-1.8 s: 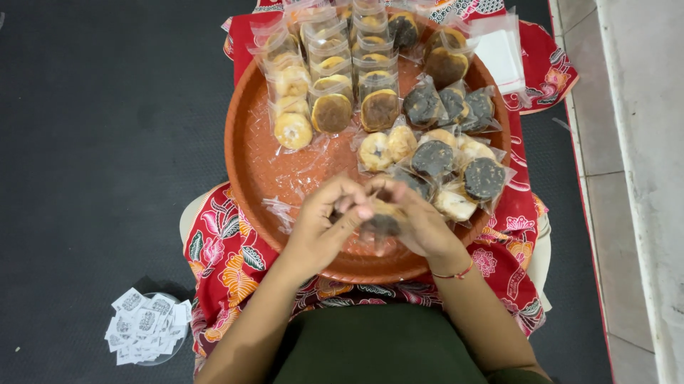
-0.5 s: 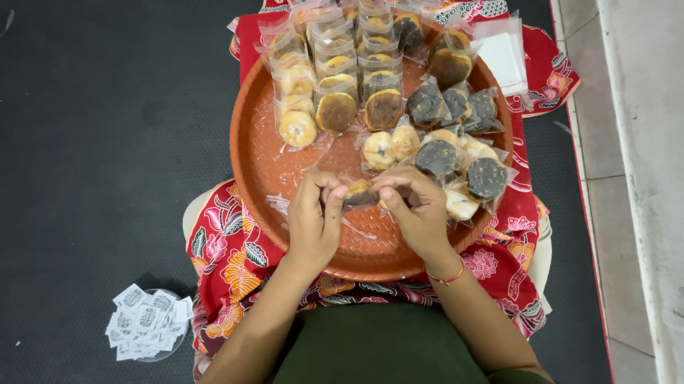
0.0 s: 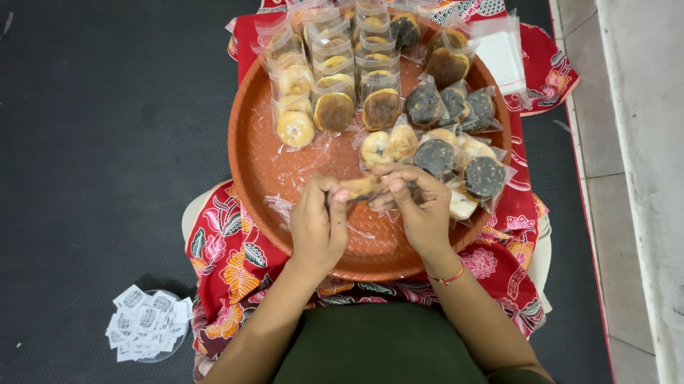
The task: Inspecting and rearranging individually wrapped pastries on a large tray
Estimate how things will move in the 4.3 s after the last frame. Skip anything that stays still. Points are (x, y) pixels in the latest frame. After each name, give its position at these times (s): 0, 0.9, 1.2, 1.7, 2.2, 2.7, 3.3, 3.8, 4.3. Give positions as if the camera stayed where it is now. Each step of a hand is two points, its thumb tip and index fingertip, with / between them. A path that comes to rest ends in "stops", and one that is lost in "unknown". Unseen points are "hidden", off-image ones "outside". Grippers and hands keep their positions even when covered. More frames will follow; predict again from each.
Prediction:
wrapped chocolate-topped donut: (361, 189) (369, 178) (372, 178) (378, 180) (372, 187) (371, 218) (475, 124) stops
left hand: (343, 190)/(341, 194) (354, 192)/(346, 203) (355, 195)/(352, 206) (351, 195)/(350, 215) (362, 204)/(369, 185) (350, 219)/(366, 203) (335, 211)/(333, 204) (334, 210)/(332, 205) (342, 206)/(325, 180)
right hand: (392, 178)/(385, 181) (395, 189)/(391, 196) (402, 184)/(392, 193) (403, 189)/(403, 202) (391, 201)/(404, 210) (378, 206)/(373, 174) (487, 111)/(499, 97) (441, 16)/outside unknown

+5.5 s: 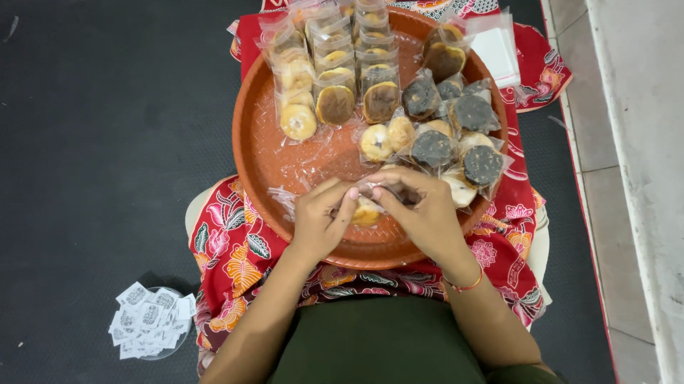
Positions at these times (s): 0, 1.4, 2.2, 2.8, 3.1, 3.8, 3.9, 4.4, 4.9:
wrapped chocolate-topped donut: (366, 211) (322, 194) (346, 186) (390, 224) (384, 237) (360, 185) stops
left hand: (355, 191)/(368, 191) (300, 183)/(314, 184) (327, 187)/(338, 173) (360, 200)/(364, 176) (375, 222)/(380, 204) (341, 179)/(344, 184) (340, 179)/(343, 184) (338, 183)/(343, 186) (339, 189)/(343, 194)
right hand: (372, 192)/(366, 179) (445, 158)/(442, 156) (355, 220)/(363, 166) (385, 260)/(385, 153) (395, 271)/(374, 172) (376, 192)/(371, 173) (382, 188)/(377, 172) (391, 188)/(386, 172) (387, 194)/(384, 181)

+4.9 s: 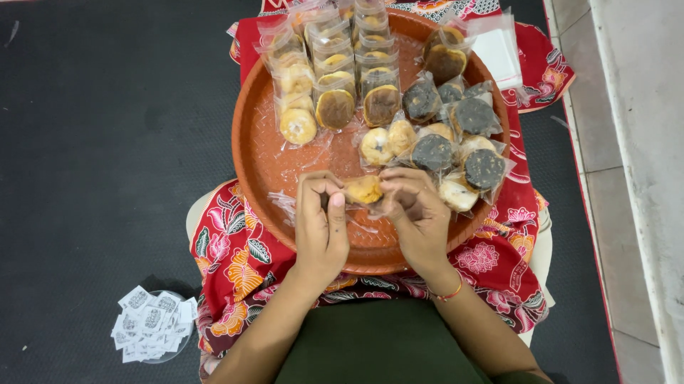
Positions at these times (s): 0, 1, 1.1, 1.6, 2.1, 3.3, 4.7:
wrapped chocolate-topped donut: (363, 190) (368, 186) (372, 187) (373, 186) (373, 190) (365, 216) (342, 174)
left hand: (337, 193)/(342, 198) (349, 198)/(346, 202) (351, 199)/(349, 205) (351, 200)/(348, 215) (343, 203)/(345, 218) (378, 241)/(369, 196) (329, 217)/(345, 212)
right hand: (386, 197)/(383, 184) (389, 204)/(391, 204) (397, 200)/(396, 202) (403, 192)/(399, 203) (401, 203)/(405, 216) (388, 226)/(413, 222) (396, 149)/(396, 141)

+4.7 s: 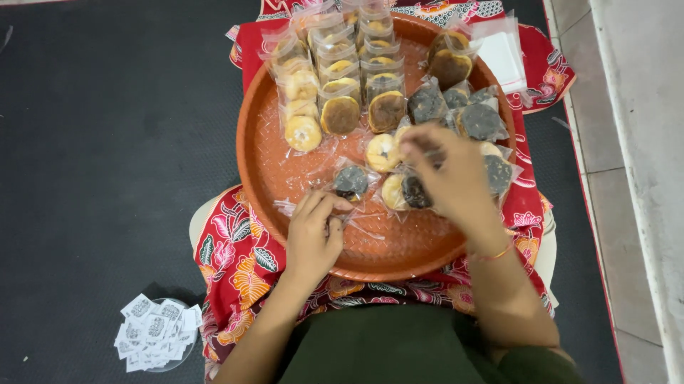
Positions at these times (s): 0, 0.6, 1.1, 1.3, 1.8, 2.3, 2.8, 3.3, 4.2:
wrapped chocolate-topped donut: (384, 83) (383, 80) (401, 42) (385, 106) (373, 192) (370, 202) (368, 201) (366, 200) (357, 194)
left hand: (334, 217)/(350, 212) (332, 220)/(347, 207) (333, 219)/(348, 204) (351, 201)/(334, 168) (374, 205)/(376, 181) (365, 198)/(371, 195) (364, 198)/(366, 199) (361, 195)/(365, 200) (333, 188)/(334, 195)
right hand: (403, 148)/(402, 140) (400, 59)/(395, 51) (431, 33)/(424, 28) (423, 103)/(420, 102) (376, 205)/(380, 187) (371, 207)/(374, 208) (361, 212)/(370, 205) (366, 204)/(375, 211) (399, 199)/(397, 167)

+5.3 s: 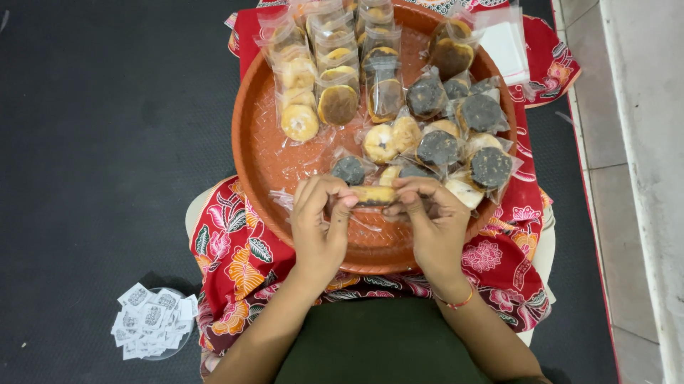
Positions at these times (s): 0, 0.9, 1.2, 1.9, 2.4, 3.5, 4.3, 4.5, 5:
wrapped chocolate-topped donut: (373, 196) (379, 189) (383, 187) (381, 196) (362, 217) (358, 235) stops
wrapped chocolate-topped donut: (382, 61) (382, 61) (382, 61) (382, 61) (382, 61) (387, 56) (373, 200) stops
left hand: (355, 191)/(352, 200) (364, 201)/(356, 214) (361, 201)/(359, 216) (357, 204)/(342, 220) (369, 235)/(365, 197) (347, 207)/(340, 174) (369, 203)/(364, 199) (371, 205)/(360, 204) (371, 206)/(367, 206)
right hand: (410, 189)/(400, 192) (413, 191)/(403, 200) (412, 193)/(403, 209) (403, 208)/(411, 219) (396, 213)/(406, 210) (417, 48)/(406, 44) (386, 202)/(384, 202) (385, 199)/(387, 197) (373, 204)/(374, 209)

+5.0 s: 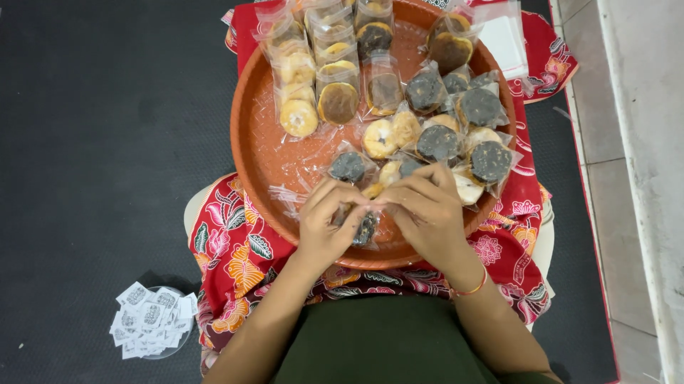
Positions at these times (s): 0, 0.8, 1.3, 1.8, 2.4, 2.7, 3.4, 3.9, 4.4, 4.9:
wrapped chocolate-topped donut: (372, 192) (365, 188) (365, 186) (337, 194) (360, 207) (368, 216) (360, 193) (352, 187) (377, 202) (378, 206)
left hand: (371, 202)/(367, 202) (365, 200)/(368, 208) (363, 198)/(370, 201) (310, 186)/(310, 194) (336, 189)/(332, 192) (347, 188)/(351, 182) (333, 174)/(334, 174) (320, 177)/(321, 177) (347, 187)/(353, 190) (356, 191)/(359, 195)
right hand: (373, 199)/(374, 205) (369, 214)/(374, 209) (377, 203)/(380, 212) (445, 170)/(446, 178) (386, 208)/(382, 177) (389, 199)/(385, 197) (389, 183)/(408, 153) (374, 214)/(386, 181) (398, 192)/(399, 163) (397, 191)/(396, 194)

